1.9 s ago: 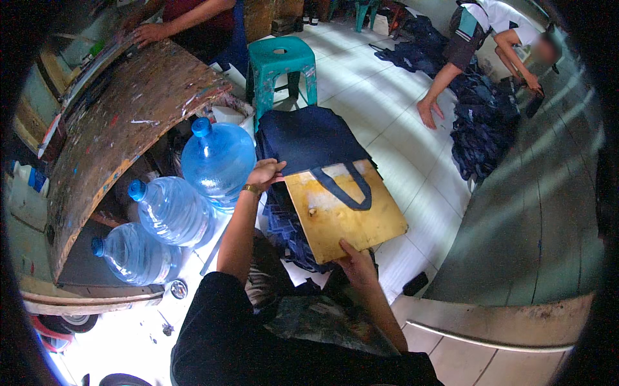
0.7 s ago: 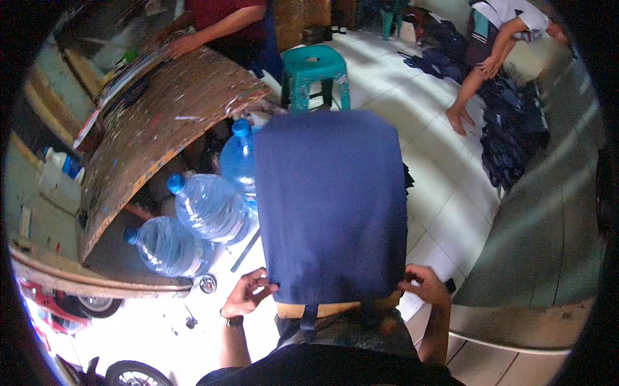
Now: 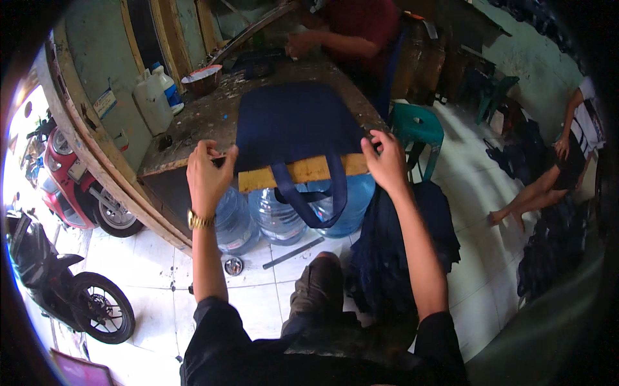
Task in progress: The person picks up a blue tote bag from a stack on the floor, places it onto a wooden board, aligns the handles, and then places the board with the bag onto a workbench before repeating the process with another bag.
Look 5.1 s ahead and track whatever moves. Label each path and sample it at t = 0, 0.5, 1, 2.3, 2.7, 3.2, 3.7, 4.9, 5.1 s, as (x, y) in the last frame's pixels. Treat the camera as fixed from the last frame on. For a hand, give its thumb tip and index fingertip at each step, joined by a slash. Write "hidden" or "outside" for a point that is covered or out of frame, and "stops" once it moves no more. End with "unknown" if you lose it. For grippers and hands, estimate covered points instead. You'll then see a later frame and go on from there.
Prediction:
yellow wooden board: (308, 170) (309, 152) (419, 134) stops
brown wooden board with green print: hidden hidden hidden (534, 260) (529, 290) (521, 291) (514, 288) (511, 295) (513, 296)
navy tote bag: (295, 124) (290, 112) (370, 90) stops
navy tote bag with white logo: hidden (262, 53) (262, 53) (539, 187) hidden hidden hidden hidden hidden
navy tote bag: hidden hidden hidden (427, 213) (427, 213) (437, 212) (435, 226) stops
left hand: (239, 157)/(225, 144) (262, 171)/(264, 143) (282, 216)/(285, 198) (416, 273)/(420, 252) (418, 246)/(404, 238) (438, 249)/(444, 244) (425, 320)/(440, 303) (430, 315)/(428, 294) (435, 306)/(428, 300)
right hand: (362, 145)/(368, 134) (360, 154)/(347, 133) (361, 124)/(350, 116) (526, 267)/(527, 263) (498, 351)/(499, 344) (480, 355)/(494, 355) (474, 366)/(491, 365) (500, 379)/(508, 375) (500, 378)/(513, 374)

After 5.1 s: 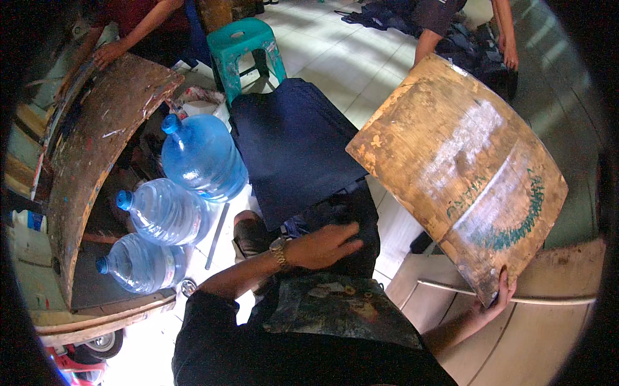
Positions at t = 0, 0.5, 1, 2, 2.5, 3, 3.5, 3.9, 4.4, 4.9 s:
yellow wooden board: (188, 70) (188, 70) (188, 70) (188, 70) (188, 70) (188, 70) (188, 70) (167, 83) (121, 276) (315, 73)
brown wooden board with green print: (462, 174) (399, 219) (387, 214) (368, 187) (343, 196) (322, 227) (376, 252) (343, 184) (216, 99) (179, 112)
navy tote bag: (44, 157) (44, 157) (44, 157) (44, 157) (44, 157) (44, 157) (44, 157) (77, 163) (67, 303) (111, 63)
navy tote bag: (295, 150) (286, 109) (288, 105) (291, 131) (296, 127) (293, 142) (322, 146) (297, 70) (163, 65) (140, 85)
left hand: (358, 243)/(346, 236) (323, 109)/(319, 119) (318, 103)/(316, 112) (268, 178)/(264, 185) (275, 173)/(268, 173) (250, 192)/(245, 179) (265, 270)/(261, 240) (161, 136)/(168, 140) (136, 385)/(125, 379) (178, 227)/(144, 215)
right hand: (492, 285)/(508, 271) (490, 285)/(496, 273) (475, 266)/(478, 251) (432, 225)/(423, 224) (346, 246)/(344, 250) (356, 148)/(359, 154) (395, 226)/(397, 214) (406, 132)/(407, 115) (239, 39)/(240, 33) (327, 198)/(308, 183)

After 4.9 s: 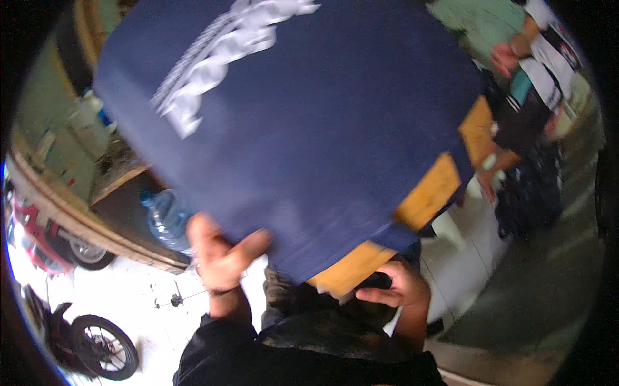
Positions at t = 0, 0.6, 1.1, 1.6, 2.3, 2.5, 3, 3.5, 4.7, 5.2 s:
yellow wooden board: (426, 198) (501, 254) (473, 294) (413, 291) (405, 274) (368, 262) (336, 275) (304, 289) (147, 149) (148, 148)
brown wooden board with green print: (288, 139) (242, 133) (242, 133) (242, 133) hidden hidden hidden hidden hidden hidden
navy tote bag: (300, 125) (512, 168) hidden hidden hidden hidden hidden hidden hidden hidden
navy tote bag: (262, 89) (233, 95) (233, 95) (233, 95) (233, 95) hidden hidden hidden hidden hidden
navy tote bag: hidden (374, 195) (374, 185) (362, 179) (362, 182) (364, 181) (354, 188) (332, 174) (171, 109) (167, 109)
left hand: (250, 245)/(226, 218) (378, 286)/(389, 268) (371, 196)/(373, 203) (360, 217)/(359, 219) (339, 218)/(335, 215) (328, 209)/(323, 203) (294, 226)/(294, 215) (246, 262)/(244, 246) (157, 176)/(158, 155) (160, 171)/(160, 151)
right hand: (375, 281)/(367, 262) (499, 261)/(504, 252) outside/(490, 383) (458, 344)/(464, 333) (419, 311)/(427, 305) (374, 307)/(370, 310) (404, 236)/(401, 235) (387, 287)/(386, 278) (226, 183)/(229, 164) (224, 239)/(218, 215)

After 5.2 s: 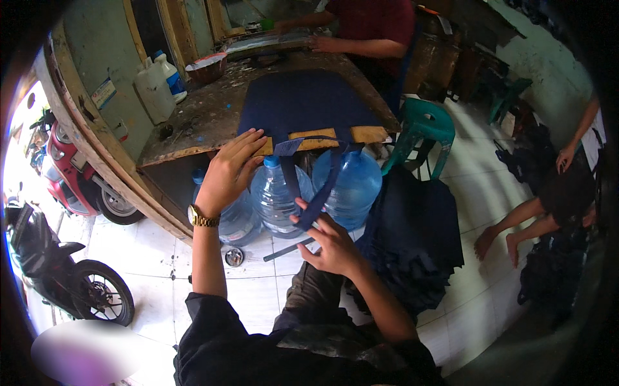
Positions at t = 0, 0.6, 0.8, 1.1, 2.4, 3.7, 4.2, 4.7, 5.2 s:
brown wooden board with green print: hidden hidden hidden hidden (335, 159) (520, 297) (482, 344) (448, 329) (432, 301)
navy tote bag: (416, 222) (416, 222) (416, 222) (416, 222) (416, 222) (456, 222) (449, 216) (444, 208) (436, 199)
left hand: (258, 158)/(265, 137) (320, 249)/(322, 241) (341, 288)/(337, 267) unknown
right hand: (300, 245)/(301, 220) (397, 329)/(385, 313) outside/(307, 379) (316, 324)/(291, 312) (400, 153)/(395, 158) outside/(521, 379) unknown

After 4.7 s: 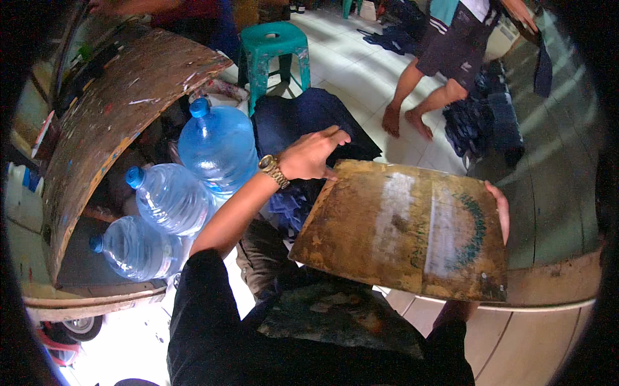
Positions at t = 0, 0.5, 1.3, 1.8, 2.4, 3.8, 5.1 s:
brown wooden board with green print: (406, 227) (373, 204) (359, 197) (325, 223) (323, 265) (137, 152) hidden
navy tote bag: (60, 126) (60, 126) (60, 126) (60, 126) (60, 126) (60, 126) (466, 75)
navy tote bag: (309, 118) (289, 113) (309, 124) (307, 131) (312, 160) (103, 116) (103, 116)
left hand: (336, 174)/(347, 141) (336, 153)/(349, 137) (287, 160)/(283, 166) (261, 176)/(260, 172) (255, 241)/(252, 239) (112, 207)/(98, 195) (335, 189)/(331, 179)
right hand: (491, 182)/(467, 199) (456, 187)/(447, 191) (427, 207)/(418, 215) (398, 215)/(398, 226) (382, 222)/(386, 223) (211, 40)/(185, 74) (479, 176)/(475, 163)

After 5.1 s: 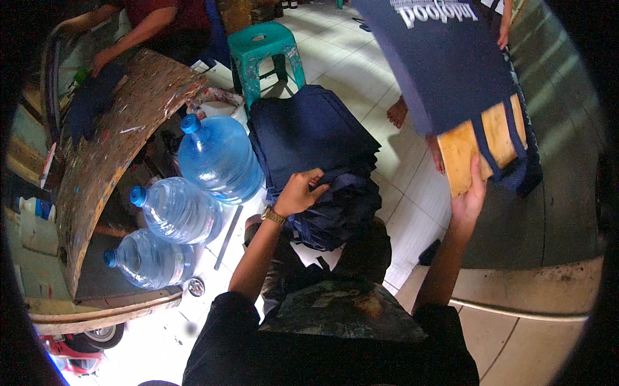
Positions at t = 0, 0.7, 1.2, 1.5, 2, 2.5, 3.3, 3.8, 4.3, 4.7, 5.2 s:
yellow wooden board: (479, 145) (404, 213) (363, 198) (377, 190) (328, 206) (314, 285) (134, 191) (133, 185) (129, 177) stops
navy tote bag: (314, 130) (309, 119) (302, 127) (304, 124) (295, 130) (300, 182) (100, 155) (94, 156) (84, 159) stops
left hand: (327, 189)/(322, 179) (328, 115)/(319, 116) (279, 170)/(270, 183) (281, 168)/(279, 174) (260, 175)/(257, 169) (237, 279)/(249, 246) (100, 238)/(90, 234) (120, 233)/(104, 214) (139, 244)/(125, 238) (275, 250)/(258, 243) (272, 241)/(254, 238)
right hand: (478, 164)/(473, 149) (487, 256)/(491, 240) (423, 224)/(429, 209) (419, 224)/(427, 213) (394, 192)/(394, 197) (369, 248)/(366, 240) (177, 123)/(170, 105) (192, 135)/(165, 125) (204, 131)/(177, 112) (218, 175)/(200, 157) (225, 207)/(213, 199)

